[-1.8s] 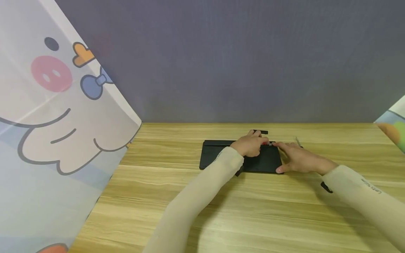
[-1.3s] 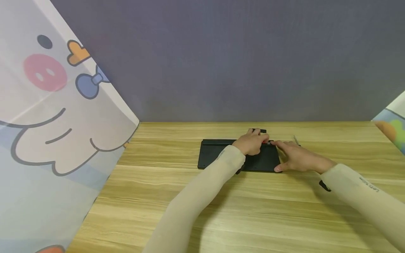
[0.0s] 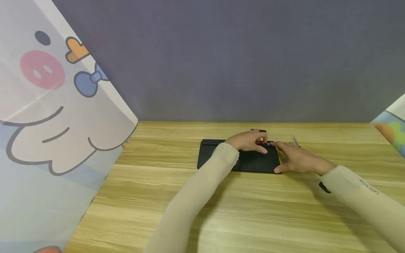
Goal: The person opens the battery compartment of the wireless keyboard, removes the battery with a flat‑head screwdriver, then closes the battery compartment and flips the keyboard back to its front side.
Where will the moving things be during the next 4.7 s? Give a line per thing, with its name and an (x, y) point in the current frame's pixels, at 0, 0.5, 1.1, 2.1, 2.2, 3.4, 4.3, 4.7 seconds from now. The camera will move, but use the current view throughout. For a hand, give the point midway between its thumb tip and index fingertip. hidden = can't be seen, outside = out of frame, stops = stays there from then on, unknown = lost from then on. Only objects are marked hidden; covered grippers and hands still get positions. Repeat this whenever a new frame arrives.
small red and black battery: (261, 143) (259, 142) (252, 135) (199, 135) (200, 135) (201, 132) stops
left hand: (269, 150) (265, 145) (257, 135) (203, 132) (203, 133) (199, 134) (203, 155) (203, 155)

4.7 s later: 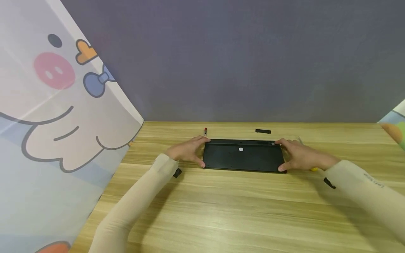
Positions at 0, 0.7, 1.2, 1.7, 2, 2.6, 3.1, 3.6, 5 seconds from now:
black battery compartment cover: (263, 131) (262, 130) (262, 133) (265, 139) (265, 142) stops
right hand: (279, 157) (266, 131) (268, 135) (272, 140) stops

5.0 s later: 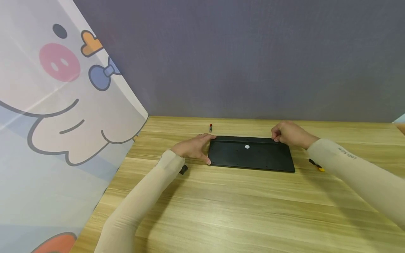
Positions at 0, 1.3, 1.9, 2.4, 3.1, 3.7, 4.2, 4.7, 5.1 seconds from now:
black wireless keyboard: (250, 153) (250, 153) (250, 153) (250, 151) (242, 138) (236, 127) (238, 122) (248, 121) (252, 121)
right hand: (280, 140) (237, 150) (229, 153) (229, 151) (229, 132) (231, 120) (238, 115) (251, 114) (257, 114)

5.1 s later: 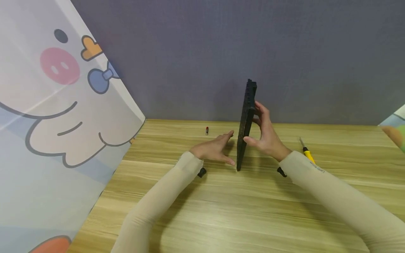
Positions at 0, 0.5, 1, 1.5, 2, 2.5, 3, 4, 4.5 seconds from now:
black wireless keyboard: (246, 124) (251, 125) (253, 125) (257, 125) (259, 126) (259, 127) (259, 128) (247, 134) (244, 137)
left hand: (236, 147) (240, 148) (242, 148) (243, 150) (244, 150) (243, 151) (240, 151) (221, 151) (216, 151)
right hand: (251, 117) (258, 118) (263, 113) (273, 106) (280, 102) (277, 102) (279, 106) (276, 122) (276, 128)

